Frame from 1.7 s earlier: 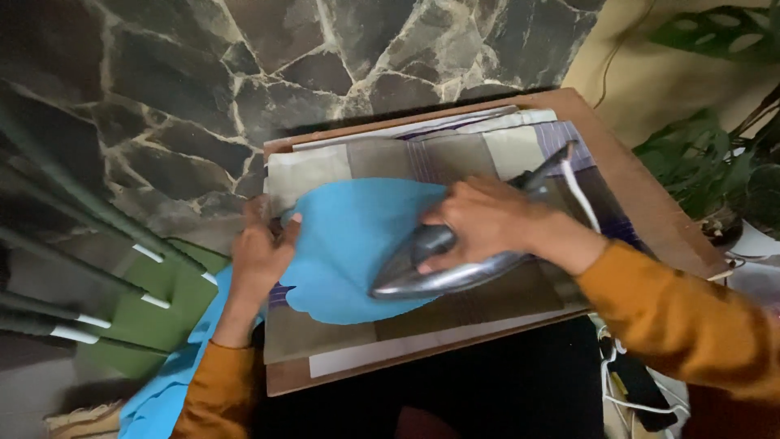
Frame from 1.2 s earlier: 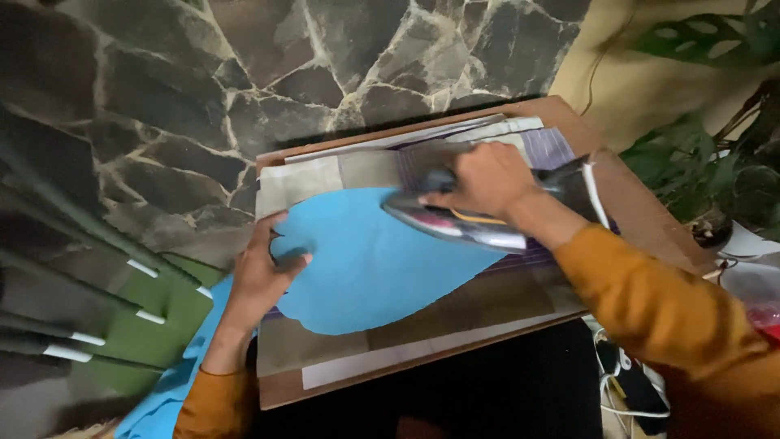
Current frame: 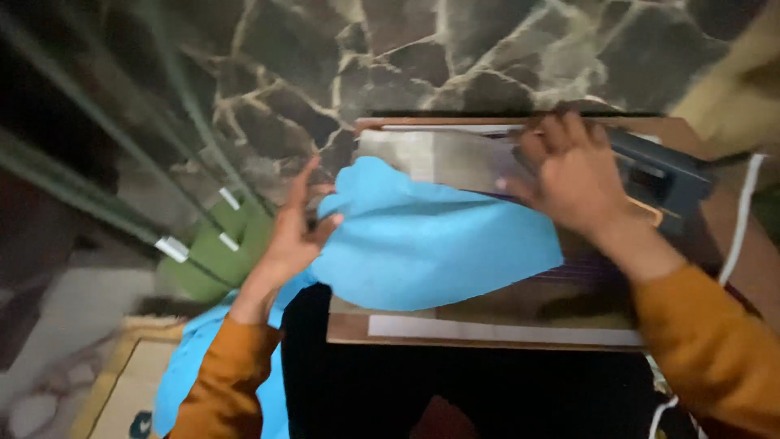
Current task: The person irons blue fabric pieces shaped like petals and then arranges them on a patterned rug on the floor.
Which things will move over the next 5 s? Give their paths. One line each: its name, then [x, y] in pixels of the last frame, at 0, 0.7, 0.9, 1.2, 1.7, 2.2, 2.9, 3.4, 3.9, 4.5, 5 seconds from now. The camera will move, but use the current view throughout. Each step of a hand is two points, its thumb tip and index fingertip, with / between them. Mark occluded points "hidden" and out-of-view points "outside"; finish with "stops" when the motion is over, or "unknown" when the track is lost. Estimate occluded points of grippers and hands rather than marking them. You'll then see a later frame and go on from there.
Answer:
clothes iron: [634, 180] [519, 189] [519, 189] hidden hidden hidden hidden hidden hidden hidden hidden
pale blue fabric petal: [424, 241] [401, 247] [331, 264] [169, 323] outside outside outside outside outside outside outside
left hand: [338, 216]/[311, 156] [335, 234]/[334, 195] [271, 267]/[282, 217] [33, 388]/outside outside outside outside outside outside outside outside
right hand: [500, 185]/[531, 149] [394, 195]/[384, 153] [378, 207]/[365, 157] [304, 268]/[284, 233] outside outside outside outside outside outside outside

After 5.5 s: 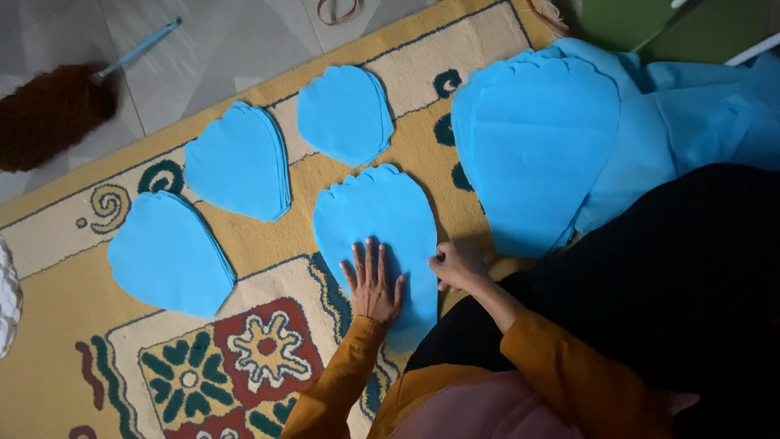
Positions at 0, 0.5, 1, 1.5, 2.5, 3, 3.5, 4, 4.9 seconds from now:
pale blue fabric petal: [379, 244] [379, 246] [380, 249] [376, 246] [379, 251] [369, 244] [376, 234] [418, 236] [389, 260]
left hand: [406, 275]/[384, 244] [406, 276]/[384, 244] [404, 277]/[384, 244] [413, 287]/[389, 248] [413, 286]/[390, 249] [395, 281]/[370, 249] [396, 267]/[390, 250] [364, 247]/[359, 237] [347, 271]/[338, 259]
right hand: [433, 258]/[437, 266] [434, 258]/[437, 267] [434, 264]/[439, 273] [434, 267]/[440, 276] [434, 259]/[439, 270] [409, 268]/[420, 268] [444, 217]/[433, 234] [443, 247]/[446, 244] [428, 293]/[441, 272]

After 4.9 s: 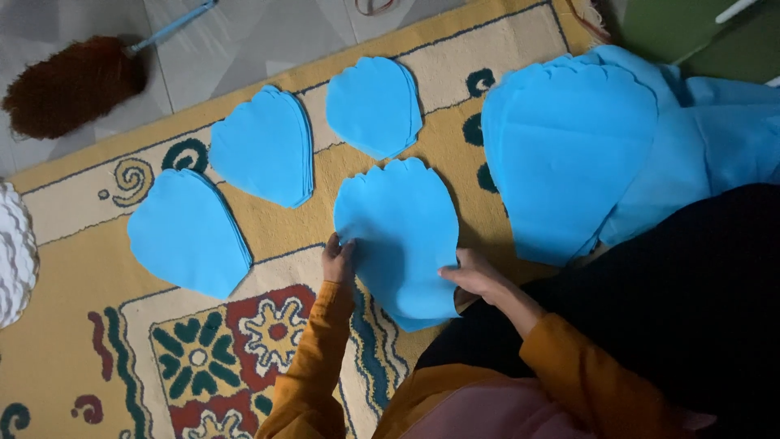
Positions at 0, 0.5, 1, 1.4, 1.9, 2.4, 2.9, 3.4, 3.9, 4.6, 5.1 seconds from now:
pale blue fabric petal: [400, 238] [394, 237] [389, 232] [534, 222] [645, 266] [649, 281] [646, 291] [644, 292] [627, 294] [565, 290] [508, 274]
stack of blue fabric petals: [414, 324] [404, 292] [394, 259] [386, 233] [390, 228] [395, 221] [400, 218] [396, 221] [299, 192] [138, 323] [153, 327]
left hand: [356, 244]/[348, 231] [344, 234]/[336, 224] [328, 229]/[325, 221] [328, 234]/[316, 230] [356, 219]/[332, 220] [351, 214]/[335, 213] [376, 217]/[347, 204] [352, 215]/[354, 214] [251, 217]/[252, 214] [122, 358]/[122, 350] [175, 364]/[164, 357]
right hand: [435, 273]/[449, 256] [419, 284]/[426, 276] [424, 259]/[438, 260] [592, 243]/[594, 219] [666, 273]/[661, 239] [664, 286]/[667, 250] [659, 290]/[663, 245] [656, 286]/[657, 241] [676, 283]/[676, 233] [623, 267]/[622, 224] [579, 260]/[574, 215]

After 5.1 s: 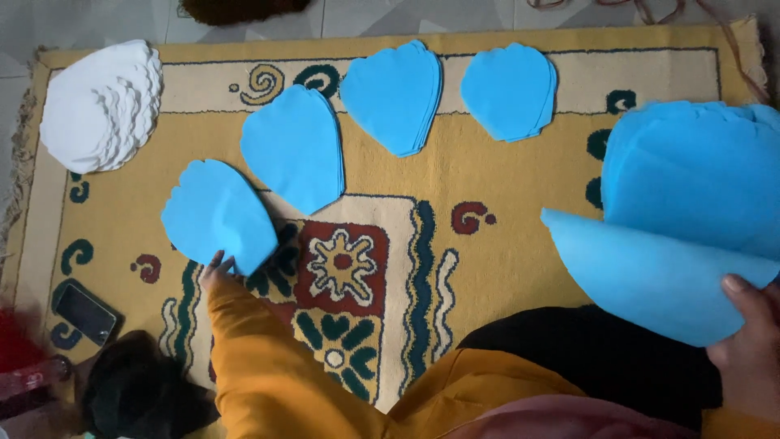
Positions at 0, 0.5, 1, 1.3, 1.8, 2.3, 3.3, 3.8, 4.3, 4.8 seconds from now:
pale blue fabric petal: [658, 274] [662, 296] [685, 225] [605, 204] [580, 236] [525, 236] [714, 202] stops
stack of blue fabric petals: [219, 219] [226, 204] [226, 204] [226, 204] [226, 204] [226, 204] [226, 204] [226, 204] hidden hidden
creased blue fabric petal: [697, 180] [697, 180] [697, 180] [697, 180] [697, 180] [697, 180] [697, 180] [697, 180] [728, 185] [738, 193]
left hand: [229, 260]/[220, 251] [264, 235]/[233, 226] [415, 195]/[486, 202] [421, 191]/[454, 189] [459, 251]/[448, 250] [450, 305]/[428, 286] [534, 220]/[546, 185] [679, 148]/[652, 117] [673, 139]/[658, 129] [675, 128]/[673, 125]
right hand: [737, 286]/[739, 243] [728, 311]/[719, 279] [626, 208]/[627, 223] [537, 239]/[536, 244] [542, 275]/[550, 270] [563, 271]/[575, 288] [692, 364]/[717, 355] [676, 346]/[693, 338] [682, 343]/[690, 337] [682, 354]/[697, 347]

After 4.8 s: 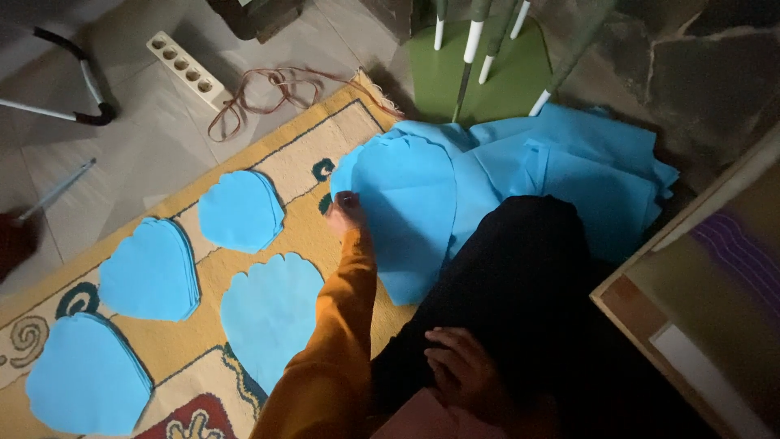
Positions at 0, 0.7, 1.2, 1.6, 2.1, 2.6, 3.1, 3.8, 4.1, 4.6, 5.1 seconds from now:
creased blue fabric petal: [402, 213] [446, 201] outside outside outside outside stops
left hand: [355, 197]/[351, 197] [306, 140]/[257, 96] unknown
right hand: [429, 367]/[428, 356] [478, 345]/[490, 305] outside unknown

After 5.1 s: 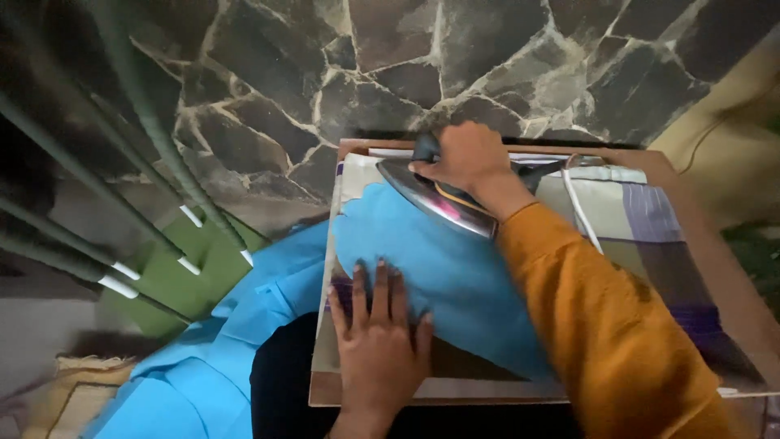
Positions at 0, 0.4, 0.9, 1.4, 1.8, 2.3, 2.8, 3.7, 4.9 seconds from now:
clothes iron: [448, 193] [506, 239] [528, 215] [646, 241] [644, 238] [660, 238] [633, 243] [455, 311] [493, 302]
creased blue fabric petal: [433, 274] [433, 274] [433, 274] [456, 273] [456, 267] [484, 273] [459, 263] stops
left hand: [430, 318]/[395, 276] [426, 322]/[392, 277] [447, 348]/[434, 311] [525, 431]/[536, 402] [531, 422]/[551, 380] [645, 415]/[633, 340] [452, 361]/[439, 326] [345, 326]/[334, 301] [401, 358]/[401, 321]
right hand: [419, 170]/[455, 157] [474, 218]/[497, 187] [494, 194]/[525, 166] [617, 210]/[648, 184] [619, 207]/[653, 182] [632, 210]/[655, 179] [598, 216]/[616, 197] [423, 296]/[447, 274] [465, 285]/[499, 254]

